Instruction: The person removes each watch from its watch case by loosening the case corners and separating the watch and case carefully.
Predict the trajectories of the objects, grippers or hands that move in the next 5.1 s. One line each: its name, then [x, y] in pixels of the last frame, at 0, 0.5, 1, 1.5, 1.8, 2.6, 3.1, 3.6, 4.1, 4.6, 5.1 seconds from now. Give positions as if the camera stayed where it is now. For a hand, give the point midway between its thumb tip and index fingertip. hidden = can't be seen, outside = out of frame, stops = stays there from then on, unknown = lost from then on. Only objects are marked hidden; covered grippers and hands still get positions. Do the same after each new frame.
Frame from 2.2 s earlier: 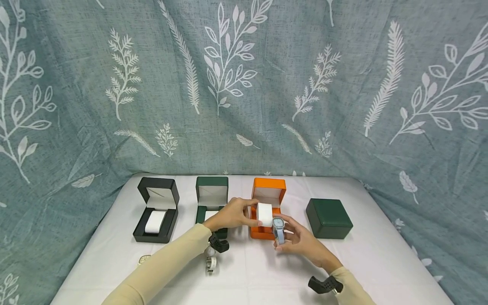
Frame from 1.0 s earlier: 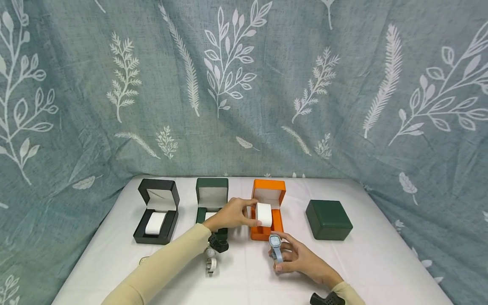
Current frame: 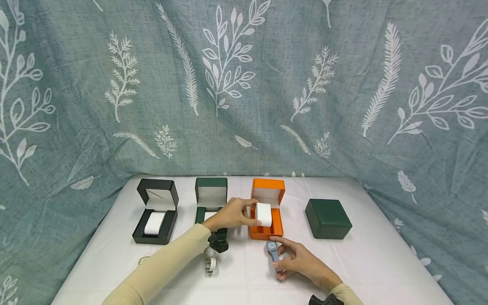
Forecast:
right hand: [276, 246] [276, 247] [275, 248] [276, 245] [281, 240] [285, 223] [283, 218] stops

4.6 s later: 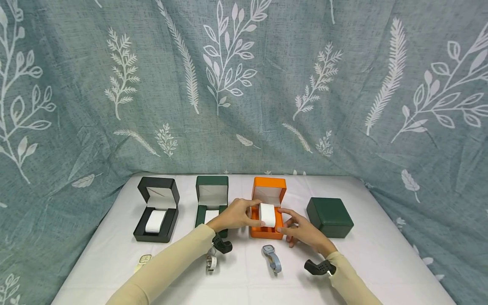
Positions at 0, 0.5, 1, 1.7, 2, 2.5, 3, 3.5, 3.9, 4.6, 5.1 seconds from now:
left hand: [268, 210] [270, 209] [270, 211] [270, 213] [270, 214] [269, 214] [269, 215] [269, 214] [270, 213] [283, 213] [299, 217]
right hand: [282, 217] [282, 217] [283, 217] [283, 217] [283, 217] [283, 217] [283, 218] [283, 218] [284, 218] [298, 210] [312, 208]

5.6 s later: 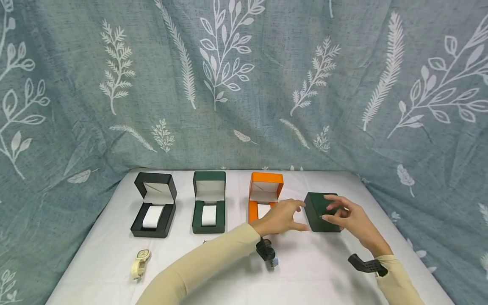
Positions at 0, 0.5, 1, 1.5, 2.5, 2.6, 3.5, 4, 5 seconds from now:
left hand: [311, 214] [319, 215] [319, 213] [321, 214] [319, 211] [320, 212] [318, 212] stops
right hand: [327, 204] [335, 205] [340, 205] [340, 209] [340, 206] [340, 207] [339, 206] [339, 202] [339, 194]

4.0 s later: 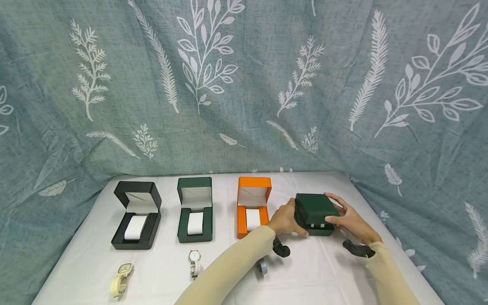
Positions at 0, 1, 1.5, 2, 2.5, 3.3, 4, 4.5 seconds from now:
right hand: [328, 203] [328, 195] [333, 191] [325, 197] [325, 200] [327, 211] stops

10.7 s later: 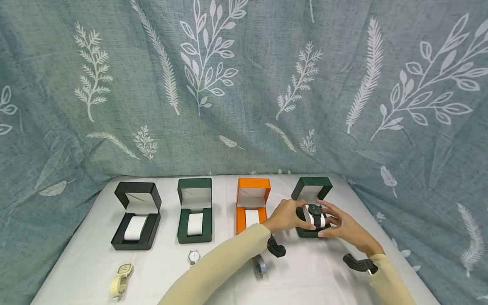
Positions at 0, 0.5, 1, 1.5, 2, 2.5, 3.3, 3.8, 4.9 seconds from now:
black watch: [316, 213] [318, 214] [319, 214] [321, 215] [321, 215] [321, 216] [325, 217] [328, 219] [330, 235]
right hand: [322, 213] [319, 212] [319, 212] [321, 213] [322, 213] [322, 214] [325, 214] [327, 215] [330, 230]

